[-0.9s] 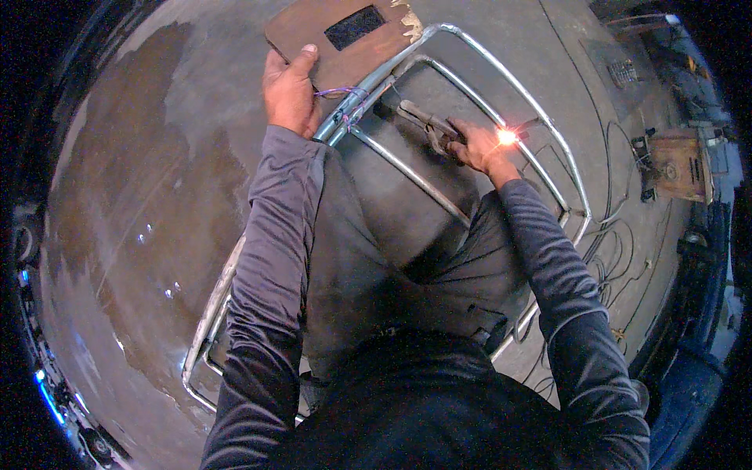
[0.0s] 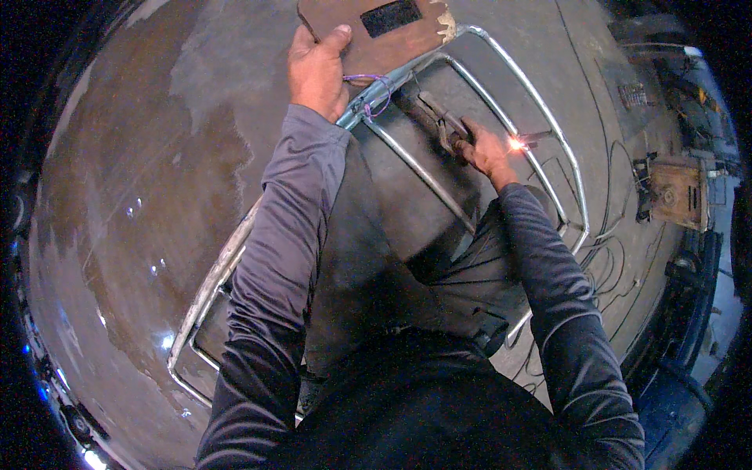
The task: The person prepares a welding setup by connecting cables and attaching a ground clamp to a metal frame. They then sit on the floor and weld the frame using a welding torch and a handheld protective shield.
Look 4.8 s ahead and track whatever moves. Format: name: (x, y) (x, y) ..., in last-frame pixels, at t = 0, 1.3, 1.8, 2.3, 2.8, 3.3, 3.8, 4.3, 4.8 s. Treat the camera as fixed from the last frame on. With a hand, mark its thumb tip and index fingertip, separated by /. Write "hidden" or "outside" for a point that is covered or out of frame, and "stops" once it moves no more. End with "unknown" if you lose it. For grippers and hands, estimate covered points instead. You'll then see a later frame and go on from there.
brown handheld welding shield: (378, 29) (453, 77) (401, 34) (393, 33) (449, 73) (449, 76) (448, 76) (394, 35) (443, 57)
welding electrode holder: (449, 121) (452, 153) (446, 120) (447, 118) (452, 150) (448, 150) (444, 149) (449, 123) (446, 128)
left hand: (346, 30)/(338, 15) (402, 61)/(404, 40) (357, 29)/(354, 13) (355, 31)/(349, 17) (406, 61)/(411, 42) (403, 62)/(409, 44) (403, 62)/(407, 43) (357, 36)/(350, 21) (397, 51)/(401, 30)
right hand: (462, 143)/(466, 120) (454, 144)/(460, 126) (458, 141)/(463, 124) (457, 138)/(461, 118) (453, 141)/(460, 131) (449, 140)/(455, 122) (446, 133)/(451, 120) (456, 146)/(463, 125) (452, 141)/(457, 124)

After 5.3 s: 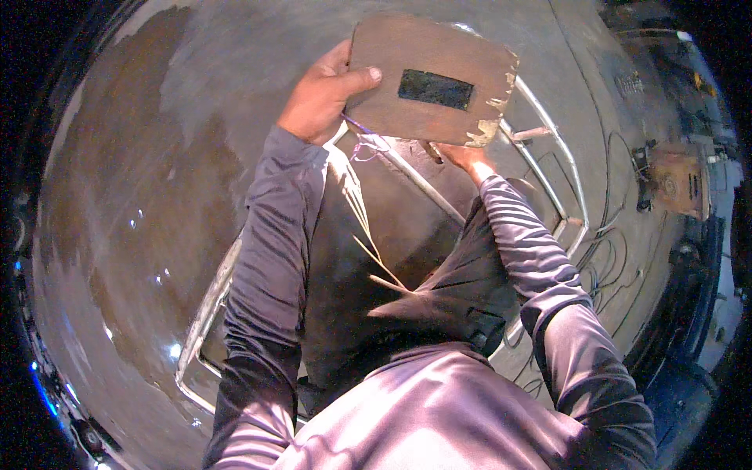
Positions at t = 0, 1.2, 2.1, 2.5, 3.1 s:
brown handheld welding shield: (430, 81) (377, 44) (391, 47) (433, 87) (430, 90)
welding electrode holder: (434, 150) (433, 127) (427, 123) (438, 152) (426, 154)
left hand: (379, 71)/(384, 47) (336, 45)/(331, 26) (348, 50)/(344, 29) (381, 76)/(386, 49) (375, 80)/(382, 51)
right hand: (436, 139)/(441, 124) (444, 154)/(444, 137) (437, 143)/(441, 124) (435, 135)/(444, 127) (426, 144)/(434, 126)

